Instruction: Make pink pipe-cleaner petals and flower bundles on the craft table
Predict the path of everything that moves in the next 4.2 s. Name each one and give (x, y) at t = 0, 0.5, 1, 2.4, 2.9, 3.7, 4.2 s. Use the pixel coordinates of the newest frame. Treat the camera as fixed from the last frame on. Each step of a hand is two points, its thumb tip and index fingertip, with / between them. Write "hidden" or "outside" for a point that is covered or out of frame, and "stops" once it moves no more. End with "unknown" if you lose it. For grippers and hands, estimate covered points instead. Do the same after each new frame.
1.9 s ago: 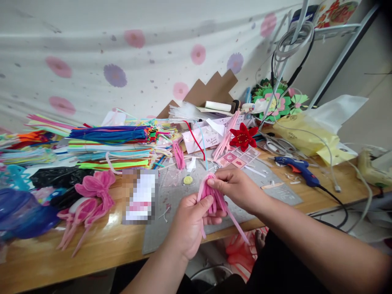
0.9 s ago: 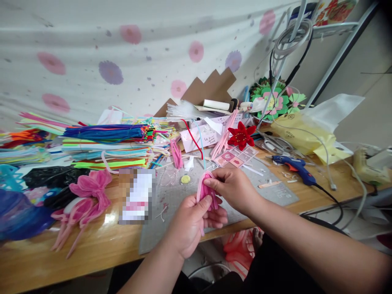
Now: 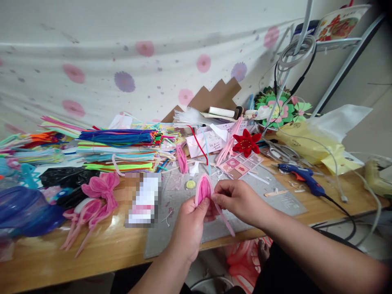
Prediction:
pink pipe-cleaner petal: (205, 194) (203, 194) (221, 212) (225, 220) (218, 207) (215, 207) (220, 208)
left hand: (213, 195)/(216, 198) (214, 199)/(215, 206) (227, 219)/(229, 237) (232, 227)/(233, 248) (223, 212)/(225, 229) (221, 213)/(224, 222) (223, 214)/(228, 222)
right hand: (213, 196)/(216, 202) (209, 197)/(213, 200) (229, 190)/(218, 192) (232, 195)/(231, 201) (219, 186)/(226, 198) (214, 197)/(221, 205) (216, 205)/(221, 210)

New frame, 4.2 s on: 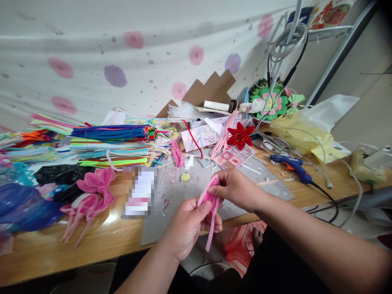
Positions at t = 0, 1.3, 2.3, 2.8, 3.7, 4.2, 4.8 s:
pink pipe-cleaner petal: (210, 196) (208, 199) (196, 193) (195, 198) (196, 199) (196, 194) (196, 194)
left hand: (212, 202)/(217, 209) (211, 206)/(214, 227) (202, 198)/(208, 221) (210, 203)/(222, 210) (191, 192)/(189, 197) (192, 194)/(196, 192) (196, 194)/(195, 192)
right hand: (205, 194)/(211, 198) (202, 180)/(208, 189) (198, 193)/(198, 214) (196, 199)/(198, 211) (202, 200)/(209, 211) (203, 193)/(208, 203) (202, 194)/(209, 205)

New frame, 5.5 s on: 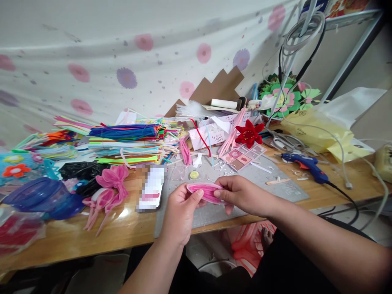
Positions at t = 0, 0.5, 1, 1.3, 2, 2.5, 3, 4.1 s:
pink pipe-cleaner petal: (205, 192) (209, 196) (223, 200) (227, 202) (227, 214) (212, 203) (209, 207) (213, 219)
left hand: (203, 189)/(203, 188) (215, 202)/(212, 201) (232, 209)/(230, 211) (240, 206)/(239, 216) (242, 211)/(242, 220) (223, 193)/(224, 195) (222, 199)/(225, 203) (227, 207)/(231, 210)
right hand: (211, 194)/(217, 200) (223, 198)/(224, 202) (236, 200)/(233, 202) (239, 202)/(228, 200) (226, 200)/(226, 205) (223, 185)/(225, 187) (212, 195)/(210, 198) (209, 203)/(212, 204)

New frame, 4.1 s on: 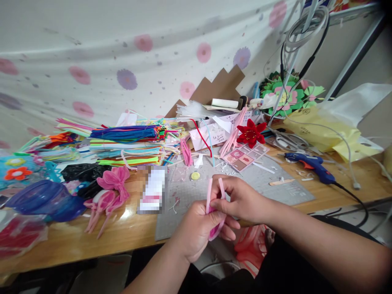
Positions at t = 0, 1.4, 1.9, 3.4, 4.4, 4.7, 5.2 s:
pink pipe-cleaner petal: (215, 222) (214, 231) (220, 247) (211, 234) (204, 216) (200, 213) (203, 212)
left hand: (230, 210)/(233, 213) (230, 221)/(235, 232) (242, 248)/(249, 255) (220, 215)/(223, 218) (206, 209)/(209, 215) (199, 204)/(203, 212) (200, 201)/(205, 209)
right hand: (211, 206)/(214, 207) (224, 222)/(213, 213) (236, 248)/(222, 235) (220, 224)/(215, 214) (218, 213)/(216, 208) (213, 208)/(212, 204) (211, 200)/(213, 199)

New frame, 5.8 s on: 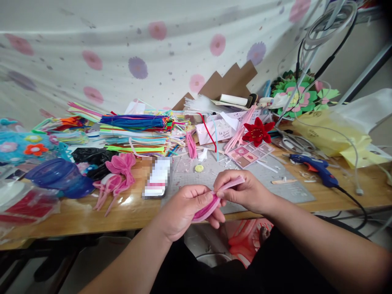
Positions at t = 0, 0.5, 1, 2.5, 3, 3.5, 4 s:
pink pipe-cleaner petal: (206, 210) (204, 217) (208, 214) (205, 219) (209, 219) (197, 188) (202, 187)
left hand: (216, 193)/(221, 206) (220, 200)/(220, 212) (221, 200)/(220, 208) (223, 206)/(221, 209) (223, 204)/(225, 209) (202, 170)/(202, 173) (204, 170)/(204, 170)
right hand: (217, 196)/(218, 194) (218, 205)/(218, 200) (221, 206)/(216, 198) (216, 200)/(215, 199) (216, 200)/(217, 200) (207, 190)/(210, 198) (206, 184)/(205, 187)

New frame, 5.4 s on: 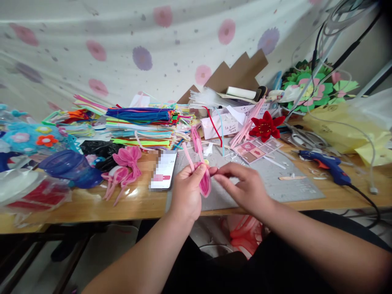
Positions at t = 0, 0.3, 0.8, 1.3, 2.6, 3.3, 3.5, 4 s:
pink pipe-cleaner petal: (204, 181) (209, 203) (209, 215) (202, 214) (207, 193) (208, 196) (205, 198) (203, 197)
left hand: (207, 164)/(206, 167) (224, 187)/(223, 191) (228, 208)/(225, 212) (219, 201)/(223, 213) (217, 197)/(214, 203) (218, 190)/(215, 200) (219, 187)/(214, 198) (215, 186)/(212, 198)
right hand: (215, 180)/(212, 176) (223, 186)/(206, 183) (228, 204)/(221, 205) (223, 204)/(224, 210) (225, 194)/(216, 194) (220, 184)/(221, 186) (220, 186)/(218, 187) (219, 186)/(213, 187)

